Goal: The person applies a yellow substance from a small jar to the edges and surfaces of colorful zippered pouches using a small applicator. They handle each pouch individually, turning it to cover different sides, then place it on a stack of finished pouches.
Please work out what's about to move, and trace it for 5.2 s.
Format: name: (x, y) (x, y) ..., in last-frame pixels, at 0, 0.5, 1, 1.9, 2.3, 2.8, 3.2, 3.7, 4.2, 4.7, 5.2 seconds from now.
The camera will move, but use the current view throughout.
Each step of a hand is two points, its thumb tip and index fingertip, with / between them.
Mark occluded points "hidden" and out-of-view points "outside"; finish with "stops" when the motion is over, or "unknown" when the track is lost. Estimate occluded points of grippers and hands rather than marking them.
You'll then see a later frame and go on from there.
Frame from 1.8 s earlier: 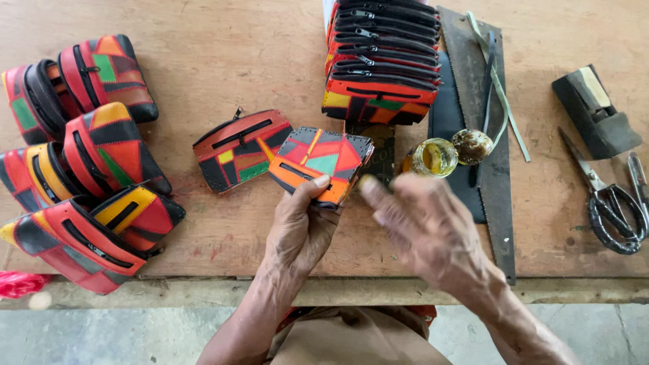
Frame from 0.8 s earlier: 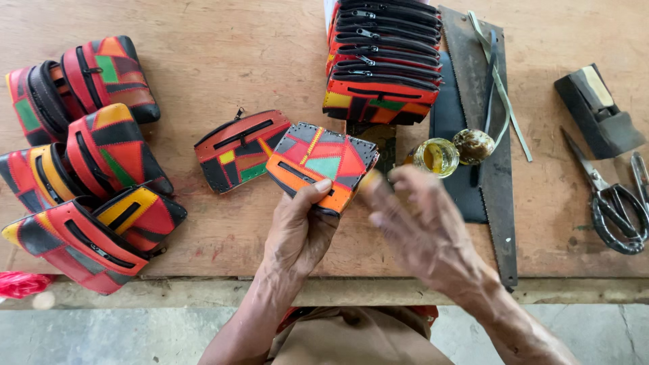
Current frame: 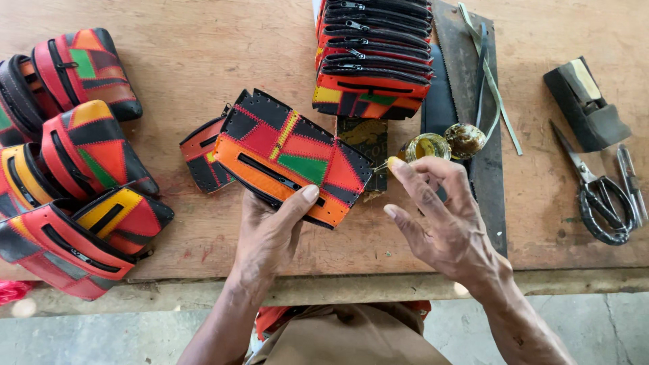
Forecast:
patchwork pouch with orange zipper band: (292, 159) (296, 158) (296, 156) (293, 153) (289, 151) (297, 157) (257, 209) (259, 219) (260, 213) (250, 208) (246, 204)
left hand: (312, 192)/(301, 164) (316, 192)/(306, 167) (319, 188)/(306, 164) (314, 184)/(302, 162) (309, 180)/(296, 158) (300, 173)/(313, 162) (266, 158)/(271, 186) (277, 163)/(275, 194) (273, 170)/(274, 191) (258, 164)/(263, 182) (252, 154)/(259, 180)
right hand: (388, 214)/(391, 165) (385, 224)/(388, 174) (371, 241)/(356, 202) (373, 242)/(352, 211) (391, 216)/(380, 193) (435, 199)/(444, 171) (414, 229)/(435, 176) (359, 291)/(349, 211) (359, 282)/(350, 219) (347, 261)/(334, 229) (350, 247)/(341, 211)

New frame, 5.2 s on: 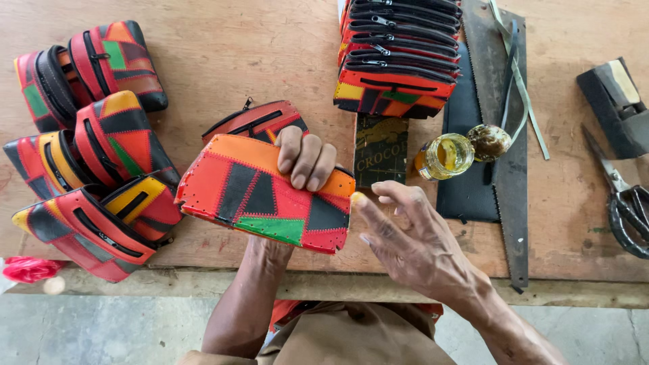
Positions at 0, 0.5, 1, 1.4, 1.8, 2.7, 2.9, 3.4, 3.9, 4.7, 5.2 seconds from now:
patchwork pouch with orange zipper band: (267, 193) (261, 188) (260, 186) (261, 162) (276, 100) (408, 99) (411, 98) (407, 97) (401, 102) stops
patchwork pouch with red zipper band: (253, 123) (253, 123) (253, 123) (253, 123) (253, 123) (253, 123) (253, 123) (253, 123) (253, 123) (343, 204) (350, 212)
left hand: (275, 143)/(280, 168) (270, 139)/(275, 163) (268, 136)/(273, 161) (242, 145)/(268, 146) (274, 139)/(269, 120) (402, 95)/(412, 82) (405, 93)/(414, 80) (396, 89)/(410, 74) (277, 116)/(276, 95) (317, 187)/(324, 155) (338, 197)/(336, 174)
right hand: (367, 240)/(359, 203) (359, 244)/(347, 218) (364, 268)/(346, 238) (371, 270)/(347, 249) (380, 257)/(369, 226) (409, 268)/(401, 235) (409, 266)/(403, 232) (408, 262)/(401, 227) (414, 253)/(413, 218) (459, 198)/(461, 148) (450, 193)/(454, 151)

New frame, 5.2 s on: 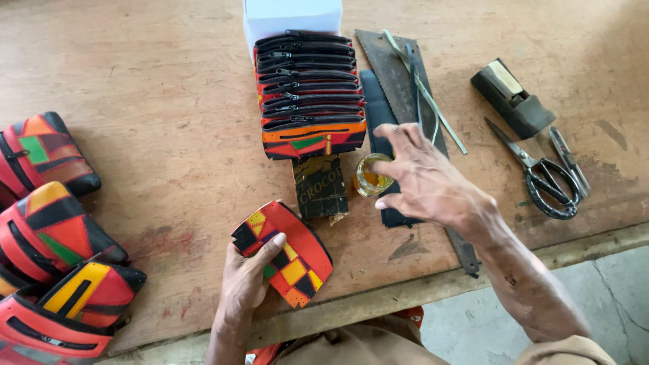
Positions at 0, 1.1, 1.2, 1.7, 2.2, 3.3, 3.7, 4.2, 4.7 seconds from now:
patchwork pouch with red zipper band: (283, 253) (258, 252) (264, 251) (279, 249) (274, 252) (277, 245) (277, 257) (266, 250) (257, 245)
left hand: (281, 237)/(277, 215) (272, 252)/(271, 205) (271, 256)/(273, 205) (276, 267)/(285, 208) (280, 256)/(282, 208) (282, 245)/(282, 201) (279, 265)/(283, 208) (272, 251)/(268, 198) (263, 249)/(260, 197)
right hand: (378, 210)/(372, 172) (335, 298)/(319, 219) (328, 299)/(311, 221) (325, 270)/(302, 225) (348, 234)/(340, 198) (413, 234)/(443, 166) (322, 318)/(308, 218) (310, 296)/(291, 240) (320, 265)/(294, 233)

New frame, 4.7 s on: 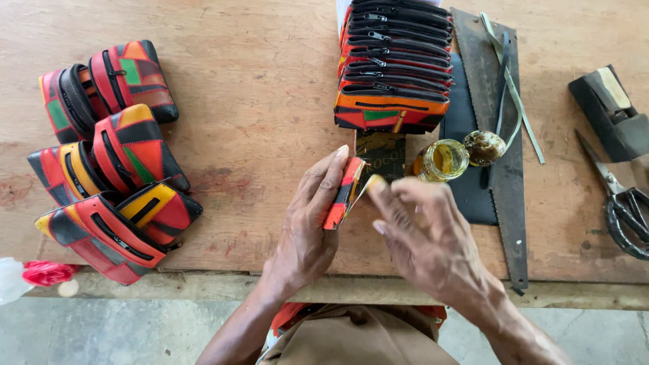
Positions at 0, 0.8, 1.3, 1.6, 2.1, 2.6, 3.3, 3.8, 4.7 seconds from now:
patchwork pouch with red zipper band: (344, 194) (341, 198) (343, 202) (331, 198) (319, 191) (317, 188) (309, 183) (305, 180) (302, 178)
left hand: (327, 206)/(342, 151) (327, 208)/(342, 152) (339, 208)/(347, 158) (342, 210)/(347, 164) (339, 205)/(357, 164) (334, 203)/(355, 162) (330, 197)/(348, 152) (327, 193)/(345, 150) (319, 193)/(336, 143)
right hand: (379, 233)/(368, 194) (374, 225)/(361, 187) (367, 241)/(358, 189) (380, 230)/(379, 177) (401, 218)/(385, 190) (394, 223)/(379, 186) (394, 223)/(365, 203) (395, 220)/(368, 196) (389, 241)/(365, 218)

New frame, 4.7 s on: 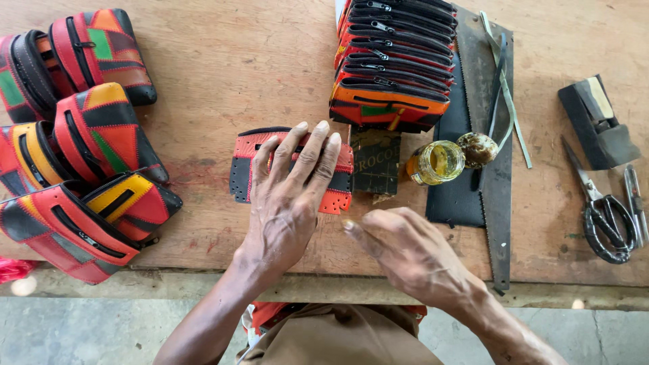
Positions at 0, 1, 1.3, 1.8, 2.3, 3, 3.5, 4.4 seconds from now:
patchwork pouch with red zipper band: (292, 170) (331, 226) (326, 227) (320, 233) (323, 236) (314, 225) (311, 216) (305, 208)
left hand: (310, 188)/(333, 134) (351, 220)/(335, 209) (358, 218)/(348, 204) (361, 239)/(366, 219) (365, 248)/(368, 224) (358, 231)/(363, 209) (357, 220)/(361, 197) (344, 205)/(345, 183)
right hand: (379, 241)/(358, 216) (440, 203)/(448, 158) (455, 209)/(463, 171) (407, 285)/(403, 207) (408, 282)/(404, 212) (393, 259)/(389, 210) (387, 260)/(373, 235) (401, 263)/(387, 251)

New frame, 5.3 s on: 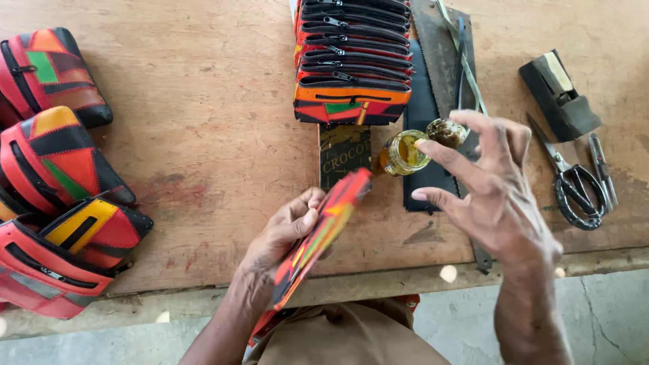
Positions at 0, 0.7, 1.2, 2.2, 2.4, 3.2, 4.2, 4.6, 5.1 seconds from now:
patchwork pouch with red zipper band: (322, 236) (326, 231) (332, 234) (329, 238) (329, 240) (314, 212) (318, 204) (326, 204) (310, 193)
left hand: (310, 214)/(319, 203) (322, 225)/(335, 179) (327, 228)/(342, 186) (327, 231)/(339, 185) (328, 231)/(341, 185) (308, 212)/(312, 160) (317, 224)/(320, 191) (324, 221)/(329, 187) (310, 209)/(311, 176)
right hand: (417, 203)/(423, 151) (426, 209)/(427, 166) (382, 268)/(395, 185) (376, 264)/(382, 183) (371, 256)/(379, 183) (374, 250)/(369, 213) (437, 201)/(443, 169) (391, 286)/(394, 185) (342, 288)/(332, 228)

